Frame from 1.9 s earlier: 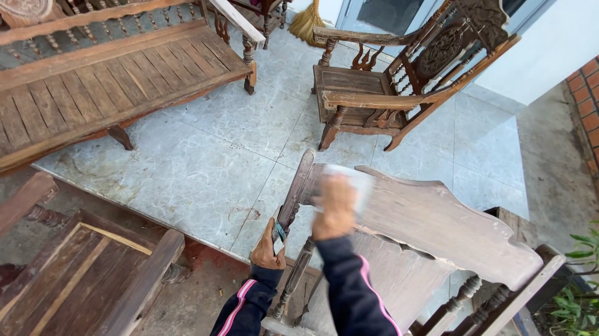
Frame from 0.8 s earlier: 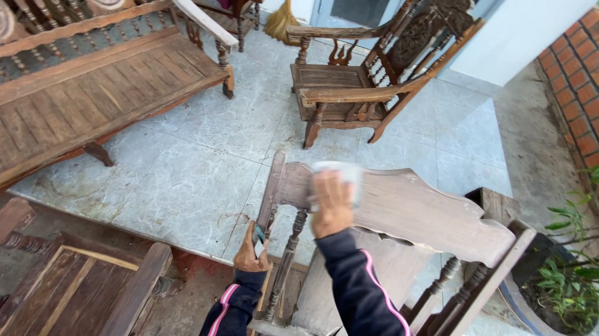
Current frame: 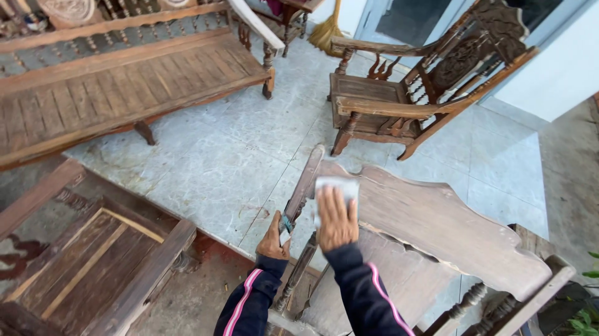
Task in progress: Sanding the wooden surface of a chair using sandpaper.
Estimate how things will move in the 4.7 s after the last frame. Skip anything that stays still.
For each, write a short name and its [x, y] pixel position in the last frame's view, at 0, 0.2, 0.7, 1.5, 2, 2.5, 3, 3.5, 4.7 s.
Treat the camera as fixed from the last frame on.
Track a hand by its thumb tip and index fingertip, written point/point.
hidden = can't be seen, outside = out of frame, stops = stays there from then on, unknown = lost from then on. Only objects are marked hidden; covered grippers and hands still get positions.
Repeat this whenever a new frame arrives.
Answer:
white folded sandpaper: [337, 198] [339, 179] [329, 192] [335, 185] [348, 227] [383, 201] [358, 208] [365, 214] [455, 217]
teal-gray folded sandpaper: [285, 230] [286, 228] [287, 227] [282, 232] [283, 229] [278, 230] [276, 228] [273, 224] [347, 184]
left hand: [289, 236]/[276, 212] [289, 236]/[277, 213] [287, 237]/[275, 212] [287, 234]/[273, 213] [286, 233]/[274, 213] [284, 230]/[272, 213] [284, 228]/[270, 211] [282, 227]/[268, 208] [354, 209]/[354, 181]
right hand: [316, 215]/[321, 190] [311, 198]/[322, 171] [298, 198]/[316, 179] [307, 204]/[320, 177] [329, 239]/[336, 219] [354, 213]/[373, 190] [347, 222]/[360, 198] [356, 228]/[371, 204] [435, 230]/[450, 206]

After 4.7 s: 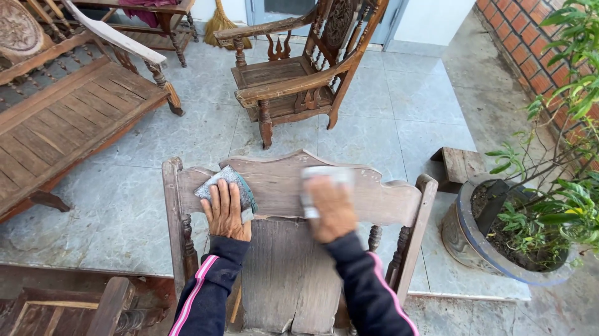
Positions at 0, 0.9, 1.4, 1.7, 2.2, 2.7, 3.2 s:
white folded sandpaper: [327, 188] [422, 239] [428, 253] [367, 228] [266, 186] [255, 183] [257, 182]
teal-gray folded sandpaper: [227, 191] [402, 196] [318, 176] [312, 189] [184, 195] [165, 265] [166, 255]
left hand: [247, 211]/[230, 186] [376, 210]/[403, 187] [335, 197]/[331, 171] [308, 207]/[320, 189] [210, 204]/[182, 182] [170, 273]/[160, 252] [173, 263]/[168, 242]
right hand: [317, 206]/[317, 181] [415, 240]/[437, 226] [418, 247]/[439, 236] unknown

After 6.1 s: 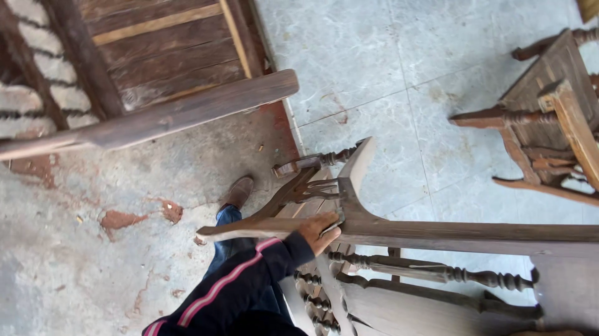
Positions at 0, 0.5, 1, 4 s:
white folded sandpaper: hidden outside outside [579, 316]
teal-gray folded sandpaper: [332, 225] [380, 222] [527, 238] [450, 216]
left hand: [336, 232]/[334, 217] [387, 239]/[402, 216] [494, 266]/[552, 227] [434, 243]/[455, 221]

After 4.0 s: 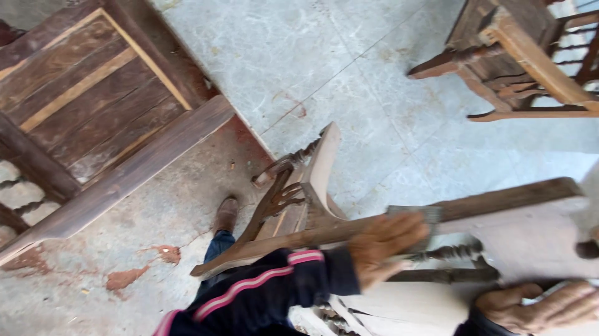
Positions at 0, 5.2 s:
teal-gray folded sandpaper: [412, 230] [258, 246]
left hand: [400, 266]/[418, 232] [264, 249]/[263, 236]

